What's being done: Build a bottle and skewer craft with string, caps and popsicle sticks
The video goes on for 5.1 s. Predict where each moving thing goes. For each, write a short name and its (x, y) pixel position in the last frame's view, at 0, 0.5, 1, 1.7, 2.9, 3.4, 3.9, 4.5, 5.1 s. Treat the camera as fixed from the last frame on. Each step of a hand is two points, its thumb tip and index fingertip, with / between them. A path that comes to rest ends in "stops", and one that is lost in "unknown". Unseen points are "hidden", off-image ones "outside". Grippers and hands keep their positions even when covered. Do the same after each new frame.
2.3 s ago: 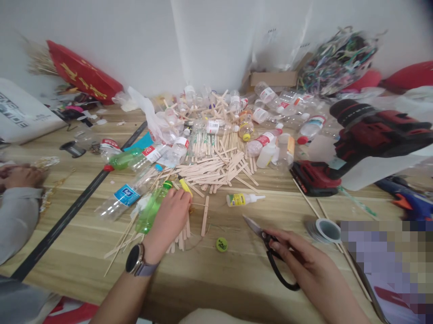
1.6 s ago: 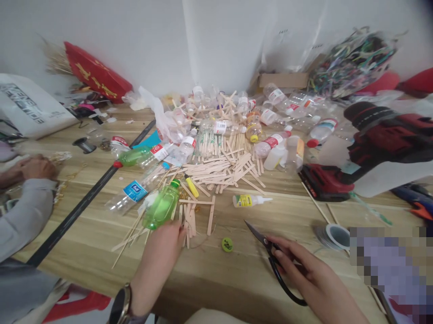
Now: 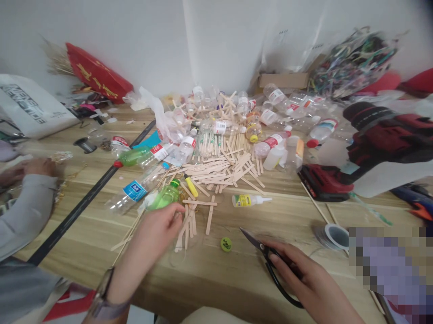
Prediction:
black scissors: (267, 254) (267, 255) (273, 256) (276, 260) (319, 265) (300, 272) (311, 262) (265, 256) (246, 244)
popsicle stick with a hole: (210, 215) (210, 215) (210, 215) hidden (245, 251) (245, 246) (244, 249) (241, 248) (236, 246)
popsicle stick with a hole: hidden (180, 217) (166, 217) hidden hidden hidden hidden hidden hidden
left hand: (176, 215)/(178, 218) (176, 225)/(175, 232) (154, 226)/(152, 236) (182, 223)/(181, 230) (232, 250)/(227, 259) (231, 249)/(232, 252) (230, 248)/(229, 254) (228, 246)/(229, 254) (226, 245)/(230, 249)
right hand: (271, 256)/(260, 243) (271, 259)/(258, 242) (274, 266)/(261, 244) (275, 268)/(263, 244) (317, 270)/(312, 245) (310, 267)/(299, 244) (296, 256)/(286, 248) (273, 261)/(269, 270) (278, 260)/(262, 263)

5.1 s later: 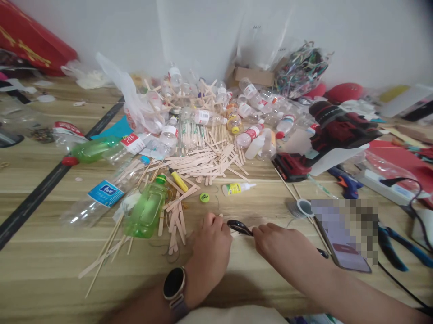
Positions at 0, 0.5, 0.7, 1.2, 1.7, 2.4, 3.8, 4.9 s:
black scissors: (244, 229) (258, 240) (266, 239) (271, 243) (272, 235) (275, 222) (264, 226) (261, 226)
popsicle stick with a hole: (233, 233) (239, 224) (235, 220) (247, 219) (247, 213) (241, 212) (245, 220) (240, 220)
left hand: (226, 235)/(229, 237) (233, 231)/(239, 222) (231, 228)/(236, 226) (242, 230)/(244, 222) (246, 227)/(244, 215) (245, 219)/(242, 215) (246, 225)/(248, 250) (239, 222)/(240, 234)
right hand: (273, 237)/(260, 242) (265, 246)/(256, 239) (269, 247)/(257, 232) (277, 248)/(261, 229) (269, 234)/(256, 223) (266, 226)/(272, 243) (262, 226)/(264, 241) (261, 223)/(263, 241)

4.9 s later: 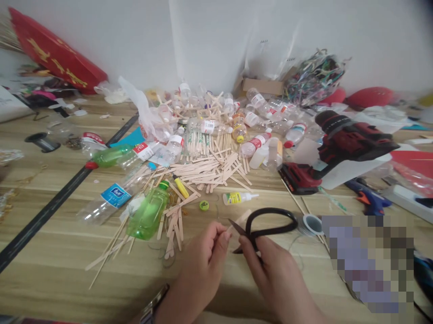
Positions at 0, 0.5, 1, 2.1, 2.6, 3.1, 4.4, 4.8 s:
black scissors: (250, 237) (251, 229) (257, 223) (262, 256) (256, 253) (256, 241) (263, 252) (258, 260)
popsicle stick with a hole: (231, 229) (233, 231) (233, 229) (237, 227) (241, 229) (242, 227) (249, 248) (241, 244)
left hand: (229, 230)/(231, 244) (230, 231)/(231, 243) (229, 230)/(231, 243) (229, 236)/(237, 232) (228, 238)/(234, 237) (229, 238)/(233, 231) (235, 244)/(245, 245) (234, 241)/(239, 246)
right hand: (249, 233)/(253, 253) (245, 232)/(248, 251) (245, 231)/(245, 246) (268, 252)/(250, 234) (260, 254)/(246, 237) (255, 244)/(244, 246) (256, 255)/(254, 274) (264, 257)/(247, 246)

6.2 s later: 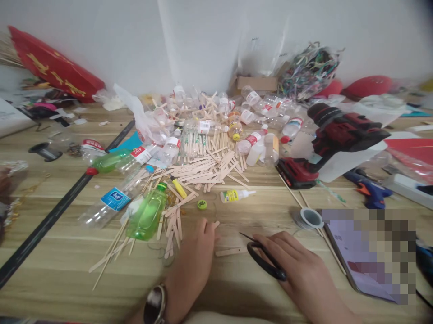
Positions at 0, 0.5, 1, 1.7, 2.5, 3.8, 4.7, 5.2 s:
black scissors: (259, 248) (253, 256) (244, 259) (248, 262) (255, 250) (219, 225) (223, 234) (232, 234)
popsicle stick with a hole: (215, 225) (216, 226) (222, 236) (225, 236) (230, 241) (202, 215) (209, 224) (212, 230)
left hand: (211, 236)/(216, 232) (213, 228)/(215, 233) (224, 238)/(229, 240) (229, 243)/(237, 245) (227, 247)/(232, 249) (211, 221)/(205, 226) (210, 230)/(210, 233) (208, 235)/(213, 235)
right hand: (267, 248)/(253, 237) (261, 254)/(244, 245) (256, 259)/(241, 242) (257, 262)/(244, 239) (247, 254)/(243, 264) (225, 223)/(216, 216) (229, 231)/(218, 221) (229, 236)/(222, 234)

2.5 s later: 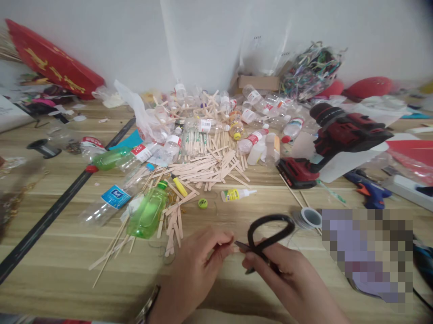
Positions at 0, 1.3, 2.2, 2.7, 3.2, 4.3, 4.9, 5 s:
black scissors: (256, 248) (220, 224) (224, 233) (234, 233) (248, 234) (241, 239) (244, 238) (248, 232)
popsicle stick with a hole: (232, 239) (204, 214) (210, 222) (214, 228) (214, 225) (227, 240) stops
left hand: (229, 245)/(234, 247) (212, 219)/(207, 225) (211, 228)/(211, 231) (210, 233)/(214, 233) (215, 230)/(217, 231) (229, 242)/(236, 257) stops
right hand: (249, 253)/(244, 262) (226, 222)/(217, 215) (231, 229)/(219, 220) (231, 234)/(223, 233) (245, 235)/(242, 240) (244, 237)/(245, 246) stops

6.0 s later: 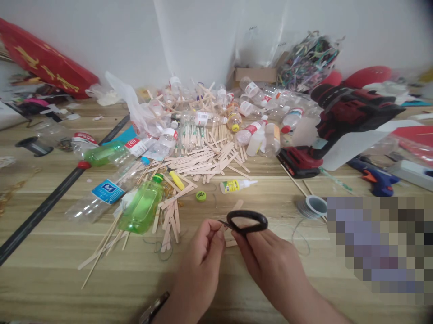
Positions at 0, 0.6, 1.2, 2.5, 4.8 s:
black scissors: (241, 229) (247, 222) (244, 232) (251, 241) (271, 197)
popsicle stick with a hole: (224, 228) (226, 231) (220, 227) (230, 236) (218, 236)
left hand: (224, 228)/(227, 237) (226, 228)/(226, 238) (221, 224)/(217, 234) (232, 240)/(231, 234) (221, 238)/(218, 253)
right hand: (241, 229)/(239, 236) (248, 225)/(250, 236) (247, 238)/(245, 246) (242, 243)/(248, 270) unknown

